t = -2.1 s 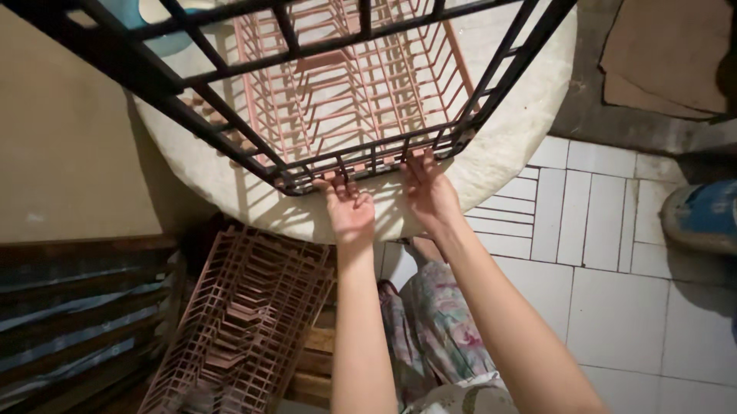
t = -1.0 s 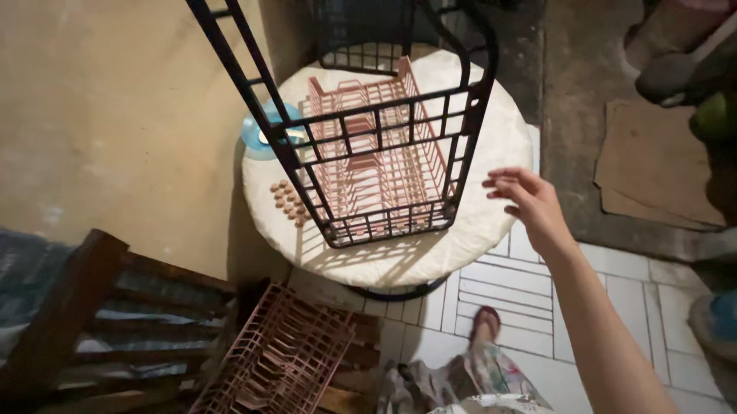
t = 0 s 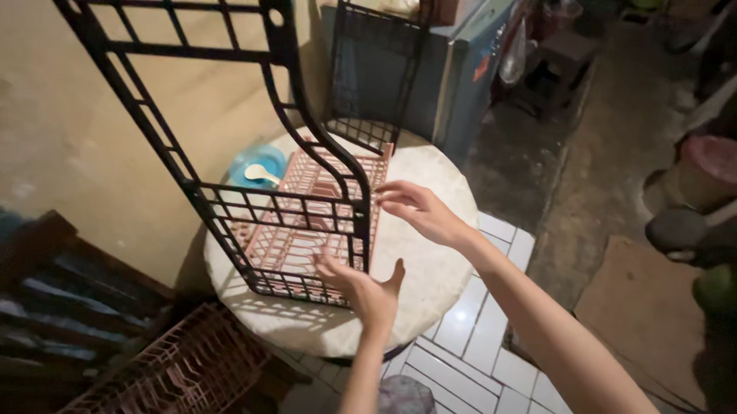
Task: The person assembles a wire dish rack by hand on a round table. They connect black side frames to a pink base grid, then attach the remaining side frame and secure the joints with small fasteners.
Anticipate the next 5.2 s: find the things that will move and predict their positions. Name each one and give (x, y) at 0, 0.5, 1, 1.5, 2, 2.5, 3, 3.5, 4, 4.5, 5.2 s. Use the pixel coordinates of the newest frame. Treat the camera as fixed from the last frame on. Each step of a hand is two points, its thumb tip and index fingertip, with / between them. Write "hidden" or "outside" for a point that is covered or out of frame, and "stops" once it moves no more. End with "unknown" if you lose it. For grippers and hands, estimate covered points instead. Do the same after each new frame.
pink wire base tray: (317, 222) (330, 214) (346, 219) (341, 225) (387, 241) (362, 230) (360, 229) (350, 228) (340, 209) stops
black lattice side frame: (259, 173) (237, 158) (214, 170) (209, 158) (247, 134) (250, 67) (260, 58) (256, 47) (264, 41) stops
black lattice side frame: (374, 69) (374, 69) (374, 69) (374, 69) (374, 69) (374, 69) (374, 69) (374, 69) (374, 69) (374, 69) (400, 57)
left hand: (396, 261)/(321, 247) (371, 274)/(344, 257) (345, 302)/(322, 283) (339, 308)/(316, 289) (298, 297)/(278, 287) (256, 206)/(256, 207) (255, 190)/(255, 196) (254, 178)/(246, 178) (260, 197)/(247, 195) (416, 228)/(415, 216) (416, 136)/(389, 122)
right hand: (388, 207)/(378, 193) (365, 252)/(353, 220) (409, 218)/(420, 225) (400, 205)/(387, 219) (447, 270)/(443, 275) (378, 285)/(365, 287) (346, 280)/(342, 281) (323, 271)/(312, 287) (333, 265)/(328, 271) (408, 100)/(424, 82) (417, 57)/(424, 66)

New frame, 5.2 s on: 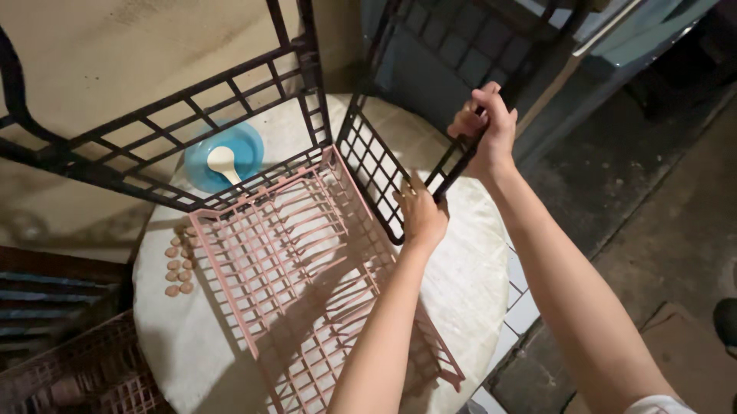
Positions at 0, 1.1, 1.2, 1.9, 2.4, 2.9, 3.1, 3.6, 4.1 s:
pink wire base tray: (311, 287) (311, 287) (304, 262) (300, 273) (302, 278) (296, 276) (298, 278) (285, 279) (301, 280)
black lattice side frame: (150, 80) (150, 80) (150, 80) (179, 112) (168, 118) (163, 121) (158, 122) (136, 129) (168, 130)
black lattice side frame: (449, 75) outside outside outside outside outside outside outside outside
left hand: (445, 195)/(409, 165) (443, 352)/(452, 342) (450, 350)/(455, 344) (459, 352)/(457, 342) (465, 353)/(461, 342) (468, 352)/(464, 345) (470, 352)/(463, 347) (459, 365)/(463, 333) outside
right hand: (478, 91)/(487, 107) outside outside outside outside outside outside outside outside

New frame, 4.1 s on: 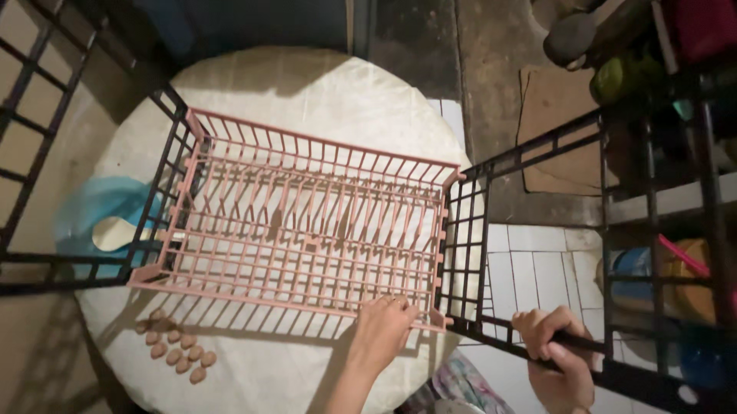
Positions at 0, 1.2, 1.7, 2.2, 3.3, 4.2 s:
black lattice side frame: (52, 138) (68, 156) (47, 158) (25, 148) (64, 148) (96, 137)
black lattice side frame: (651, 236) (615, 241) (593, 228) (583, 210) (398, 166) (364, 235)
left hand: (406, 322)/(413, 317) (407, 326)/(418, 324) (410, 316)/(418, 319) (434, 330)/(430, 307) (442, 313)/(426, 293) (436, 327)/(418, 325)
right hand: (555, 348)/(548, 347) (552, 340)/(553, 340) (530, 332)/(537, 337) (494, 321)/(513, 323) (560, 238)/(551, 228) (475, 181)/(460, 168)

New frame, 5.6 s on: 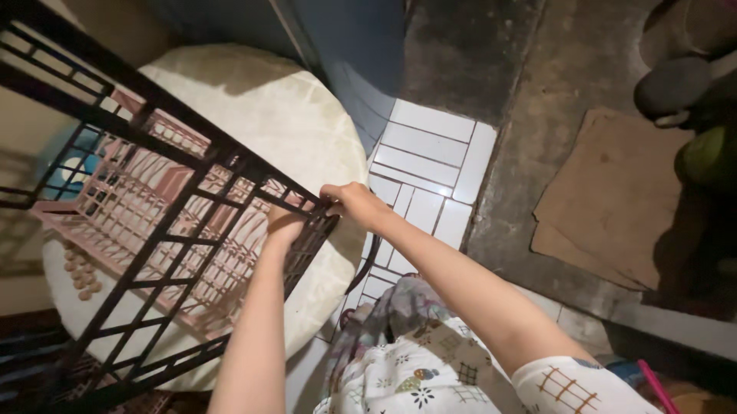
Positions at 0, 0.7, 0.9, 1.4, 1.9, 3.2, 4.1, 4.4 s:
pink wire base tray: (167, 213) (174, 210) (172, 209) (183, 211) (180, 202) (179, 204) (165, 200) (171, 216)
black lattice side frame: (40, 115) (81, 126) (89, 109) (95, 114) (81, 105) (36, 74) (1, 62) outside
black lattice side frame: (150, 236) (146, 230) (144, 234) (130, 222) (124, 216) (128, 235) (137, 263) (133, 275)
left hand: (315, 204)/(311, 210) (308, 205)/(300, 198) (310, 207)/(307, 207) (304, 203)/(301, 202) (304, 209)/(305, 206) (318, 215)/(311, 224) (308, 218)/(289, 212) (301, 320)/(286, 316)
right hand: (332, 213)/(325, 201) (334, 212)/(325, 203) (332, 213)/(325, 202) (335, 211)/(329, 204) (333, 211)/(328, 201) (334, 214)/(318, 205) (324, 213)/(314, 209) (322, 210)/(314, 212)

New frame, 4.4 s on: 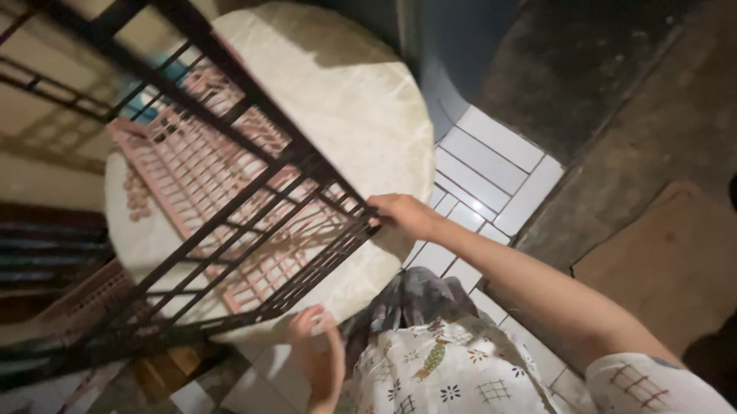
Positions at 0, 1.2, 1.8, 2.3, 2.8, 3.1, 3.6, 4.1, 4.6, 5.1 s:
pink wire base tray: (242, 178) (216, 190) (225, 188) (232, 189) (241, 189) (247, 190) (243, 187) (244, 185) (231, 192) (240, 182)
black lattice side frame: (98, 46) outside outside outside outside outside outside outside (53, 179) (122, 121)
black lattice side frame: (196, 224) (241, 196) (251, 202) (245, 205) (259, 197) (262, 204) (257, 198) (259, 204) (231, 213) (230, 202)
left hand: (329, 317)/(316, 308) (251, 340)/(233, 330) (312, 296)/(294, 278) (311, 292)/(293, 272) (314, 306)/(315, 294) (311, 298)/(311, 294) (311, 296)/(311, 294) (307, 295)/(311, 289) (306, 295)/(289, 282) (310, 244)/(308, 271)
right hand: (379, 217)/(370, 216) (345, 291)/(346, 273) (360, 254)/(350, 257) (339, 272)/(340, 268) (344, 264)/(339, 268) (349, 262)/(341, 267) (356, 263)/(346, 266) (353, 262)/(346, 264) (345, 273)/(343, 275) (342, 271)/(339, 271)

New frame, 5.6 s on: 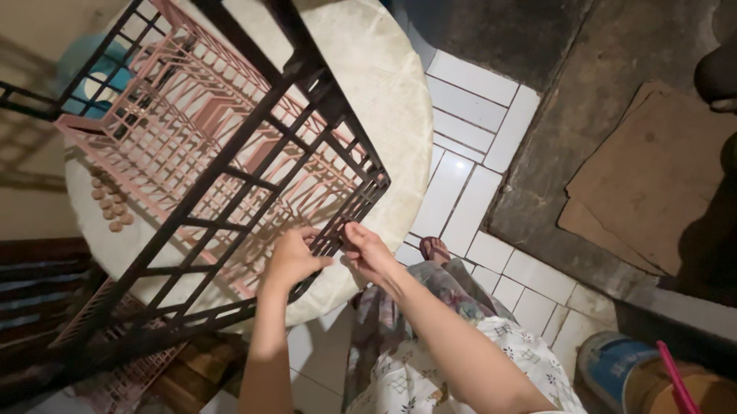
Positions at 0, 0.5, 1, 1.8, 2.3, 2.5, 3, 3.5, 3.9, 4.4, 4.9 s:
pink wire base tray: (213, 149) (217, 151) (211, 159) (212, 162) (207, 162) (209, 161) (209, 164) (204, 161) (206, 166) (210, 169) (213, 162)
black lattice side frame: (58, 58) (86, 61) (59, 75) (32, 97) (44, 95) (53, 91) (48, 98) (22, 104) (1, 120) outside outside
black lattice side frame: (201, 178) (205, 179) (200, 182) (221, 195) (226, 199) (219, 187) (278, 214) (300, 217) (291, 209) (271, 205) (274, 201)
left hand: (329, 256)/(321, 238) (319, 254)/(320, 237) (321, 250)/(314, 236) (322, 258)/(310, 242) (320, 263)/(320, 246) (317, 262)/(317, 245) (322, 262)/(323, 244) (329, 282)/(315, 267) (267, 324)/(253, 317) (277, 308)/(274, 299) (280, 305)/(284, 298)
right hand: (350, 226)/(343, 231) (351, 227)/(343, 233) (352, 228)/(344, 232) (355, 226)/(347, 231) (355, 228)/(348, 232) (355, 228)/(348, 233) (357, 222)/(353, 225) (388, 182)/(390, 163) (388, 161)/(381, 158) (388, 155)/(381, 162) (389, 155)/(382, 153)

